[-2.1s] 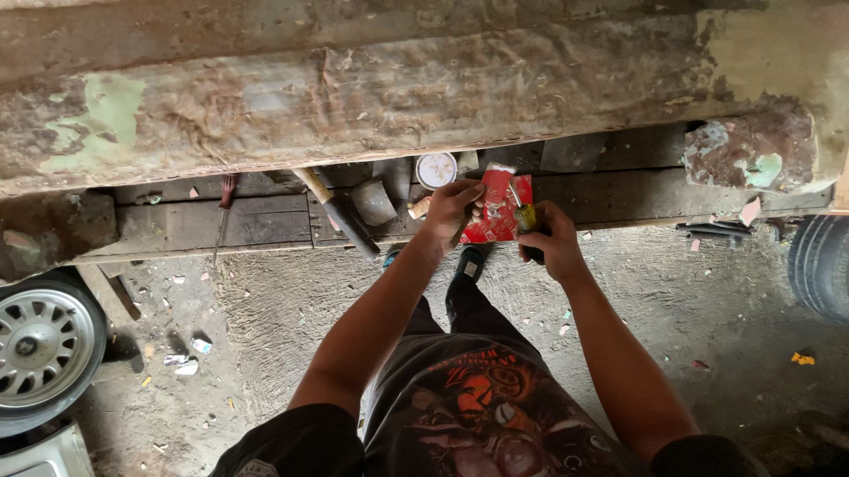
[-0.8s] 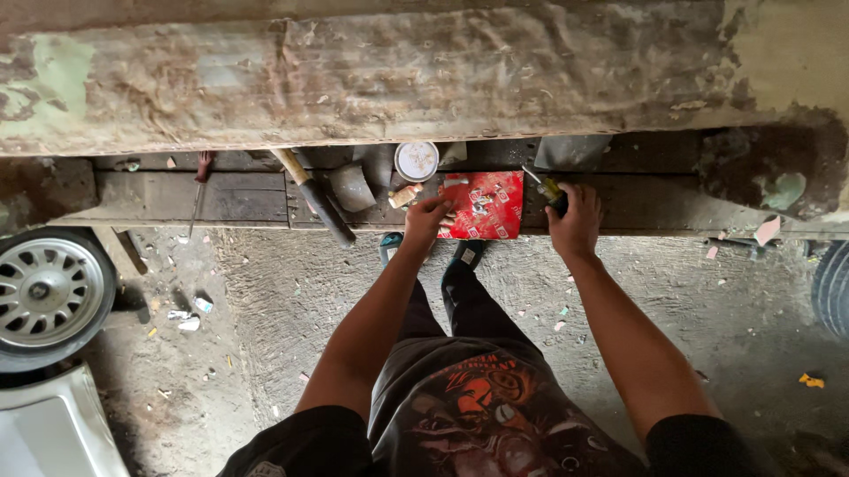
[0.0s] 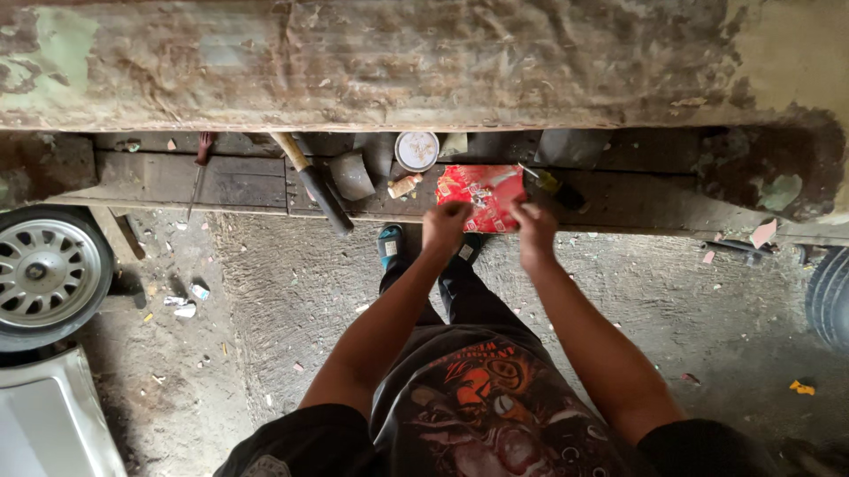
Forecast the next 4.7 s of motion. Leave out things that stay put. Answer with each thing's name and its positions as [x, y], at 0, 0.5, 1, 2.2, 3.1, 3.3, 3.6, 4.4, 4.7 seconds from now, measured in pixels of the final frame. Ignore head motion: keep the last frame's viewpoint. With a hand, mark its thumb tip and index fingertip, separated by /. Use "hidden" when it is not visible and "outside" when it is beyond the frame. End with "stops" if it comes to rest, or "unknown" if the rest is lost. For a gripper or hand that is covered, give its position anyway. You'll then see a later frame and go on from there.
red printed cardboard mixing board: [479, 199] [483, 208] [451, 255] [290, 443] [285, 391] [291, 378] [289, 363] [282, 370] [297, 383]
small pink-red spreader card: [508, 193] [516, 200] [537, 210] [428, 252] [416, 249] [421, 237] [422, 231] [407, 252] [473, 205]
left hand: [471, 209]/[468, 206] [448, 207]/[437, 198] [421, 225]/[417, 226] [350, 267]/[359, 248] [350, 244]/[359, 238] [356, 245]/[365, 240] [353, 242]/[362, 233] [351, 244]/[359, 233] [356, 252]/[365, 246]
right hand: [512, 205]/[507, 206] [520, 211]/[520, 210] [552, 219]/[556, 215] [448, 275]/[434, 255] [432, 260]/[440, 235] [437, 239]/[442, 217] [430, 246]/[430, 231] [419, 283]/[402, 264] [488, 215]/[489, 196]

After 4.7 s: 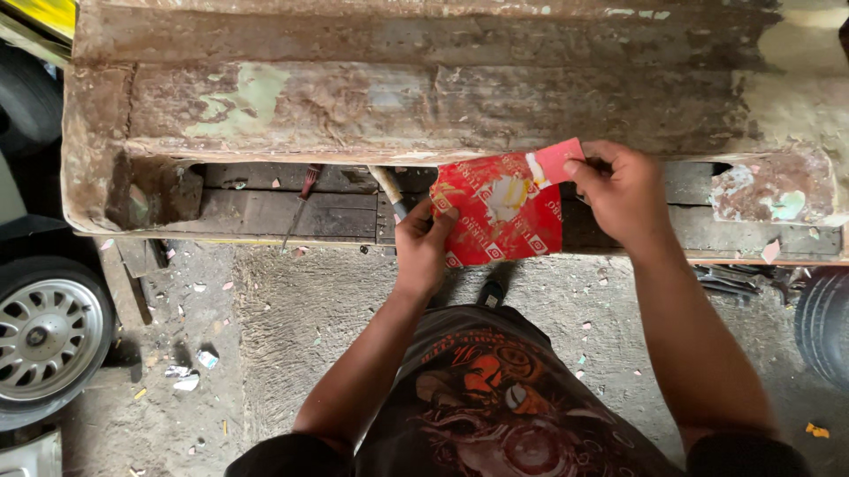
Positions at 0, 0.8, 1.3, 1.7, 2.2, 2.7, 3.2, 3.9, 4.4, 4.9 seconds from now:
small pink-red spreader card: [554, 163] [541, 177] [528, 186] [513, 197] [517, 200] [518, 193] [560, 171] [519, 191] [531, 189] [550, 183]
right hand: [568, 168]/[566, 157] [552, 176]/[548, 169] [534, 190]/[536, 178] [527, 196]/[532, 180] [517, 223]/[508, 210] [533, 193]/[540, 185] [570, 173]/[573, 166] [532, 203]/[536, 192] [539, 199]/[541, 189] [562, 185]/[562, 177]

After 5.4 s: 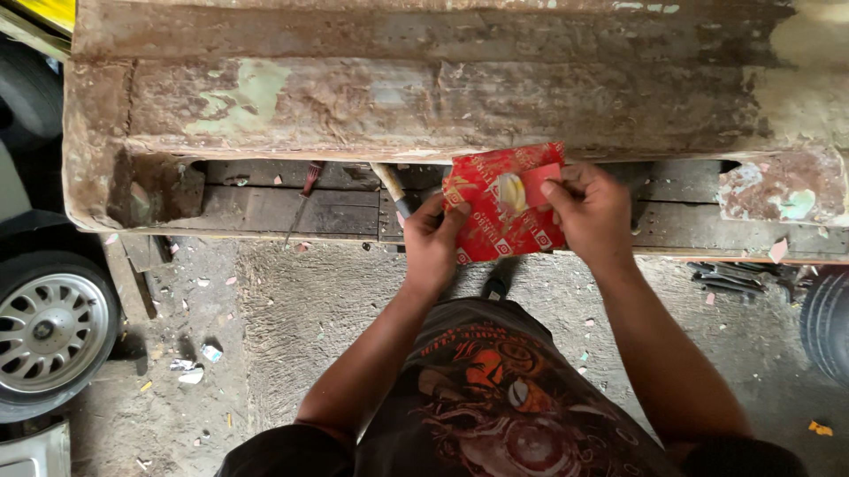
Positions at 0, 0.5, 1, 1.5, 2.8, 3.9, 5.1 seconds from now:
red printed cardboard mixing board: [504, 203] [507, 202] [500, 205] [521, 229] [515, 201] [518, 224] [509, 207]
small pink-red spreader card: [537, 186] [522, 185] [522, 210] [546, 181] [544, 164] [539, 180] [570, 179]
right hand: [545, 184]/[547, 177] [526, 203]/[532, 195] [535, 215]/[535, 209] [560, 176]/[563, 159] [556, 176]/[562, 174] [543, 180]/[550, 162] [582, 176]/[589, 175]

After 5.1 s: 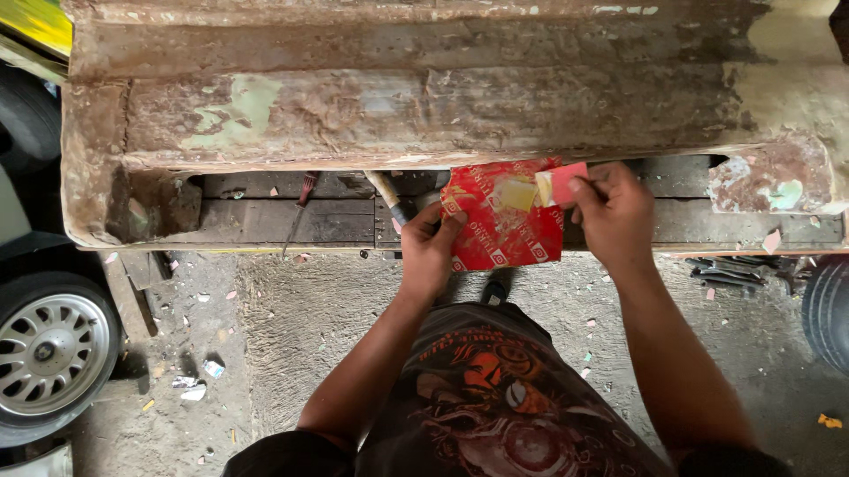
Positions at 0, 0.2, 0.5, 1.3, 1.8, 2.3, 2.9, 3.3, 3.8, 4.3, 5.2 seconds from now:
red printed cardboard mixing board: [503, 213] [503, 214] [509, 215] [492, 213] [488, 214] [489, 215] [487, 215] [482, 211] [482, 210] [486, 209] [492, 215]
small pink-red spreader card: [562, 184] [547, 184] [532, 198] [544, 195] [515, 198] [525, 194] [532, 189] [500, 192] [514, 202] [522, 191] [510, 182]
left hand: [460, 215]/[466, 205] [461, 214]/[468, 203] [467, 211]/[474, 203] [448, 218]/[455, 208] [451, 217]/[457, 217] [445, 222]/[452, 217] [440, 221]/[447, 216] [440, 221]/[447, 213] [439, 220]/[448, 220] [441, 218]/[448, 208] [452, 217]/[459, 210]
right hand: [575, 180]/[581, 179] [558, 182]/[562, 180] [549, 195]/[555, 191] [556, 196]/[559, 192] [519, 203]/[526, 200] [537, 193]/[537, 191] [545, 185]/[552, 180] [505, 211]/[502, 198] [526, 204]/[527, 193] [534, 187]/[541, 187] [520, 175]/[527, 170]

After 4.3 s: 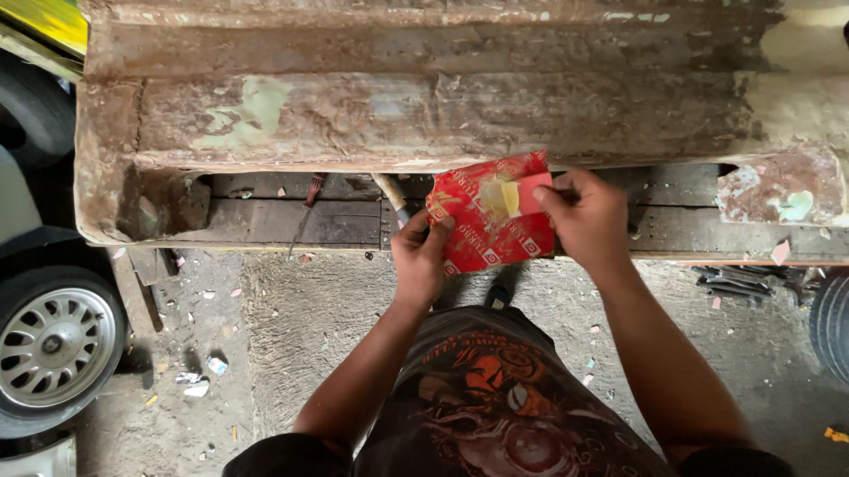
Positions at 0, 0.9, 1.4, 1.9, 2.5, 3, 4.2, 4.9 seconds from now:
red printed cardboard mixing board: [492, 212] [497, 218] [492, 214] [496, 219] [488, 218] [481, 219] [512, 229] [537, 217]
small pink-red spreader card: [528, 195] [517, 186] [506, 202] [517, 207] [543, 190] [497, 218] [520, 214] [575, 191]
left hand: [447, 220]/[454, 211] [458, 220]/[465, 212] [451, 219]/[459, 211] [454, 222]/[460, 216] [443, 222]/[450, 214] [442, 225]/[449, 221] [470, 224]/[478, 218] [492, 225]/[498, 217]
right hand: [540, 191]/[547, 192] [527, 180]/[533, 175] [510, 224]/[509, 211] [533, 204]/[534, 204] [555, 194]/[562, 193] [496, 240]/[494, 233] [530, 211]/[533, 199] [586, 180]/[590, 177]

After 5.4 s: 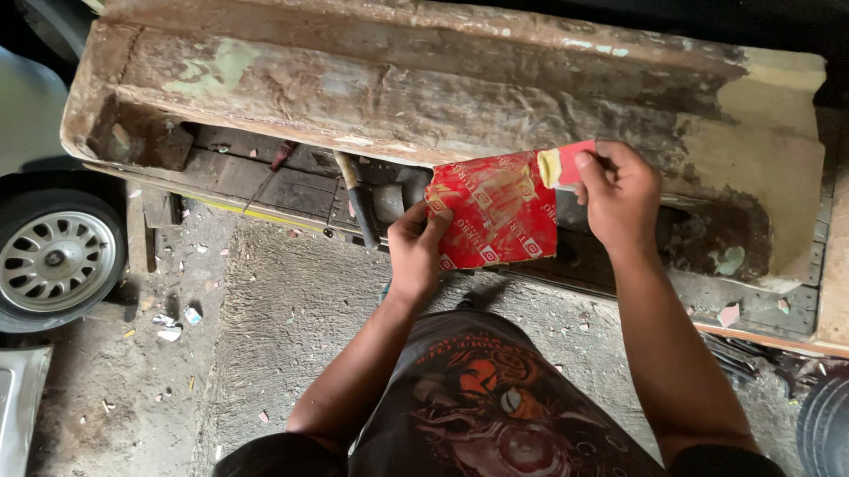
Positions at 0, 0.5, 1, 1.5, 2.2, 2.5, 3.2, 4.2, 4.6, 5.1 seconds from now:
red printed cardboard mixing board: [494, 209] [496, 211] [471, 187] [466, 189] [453, 184] [449, 182] [459, 196] [457, 187] [452, 192] [449, 195]
small pink-red spreader card: [566, 164] [530, 181] [491, 198] [487, 173] [483, 151] [459, 173] [520, 152] [464, 172] [477, 175] [486, 186]
left hand: [445, 215]/[454, 212] [450, 213]/[458, 210] [431, 199]/[438, 191] [423, 192]/[431, 187] [407, 185]/[415, 183] [405, 184]/[413, 178] [413, 191]/[423, 187] [418, 183]/[427, 177] [413, 184]/[423, 185] [407, 191]/[415, 189]
right hand: [582, 157]/[581, 152] [542, 172]/[547, 167] [478, 218]/[478, 207] [500, 175]/[502, 173] [496, 166]/[502, 159] [464, 188]/[463, 177] [534, 150]/[536, 140] [473, 187]/[465, 174] [492, 180]/[491, 169] [499, 181]/[503, 177]

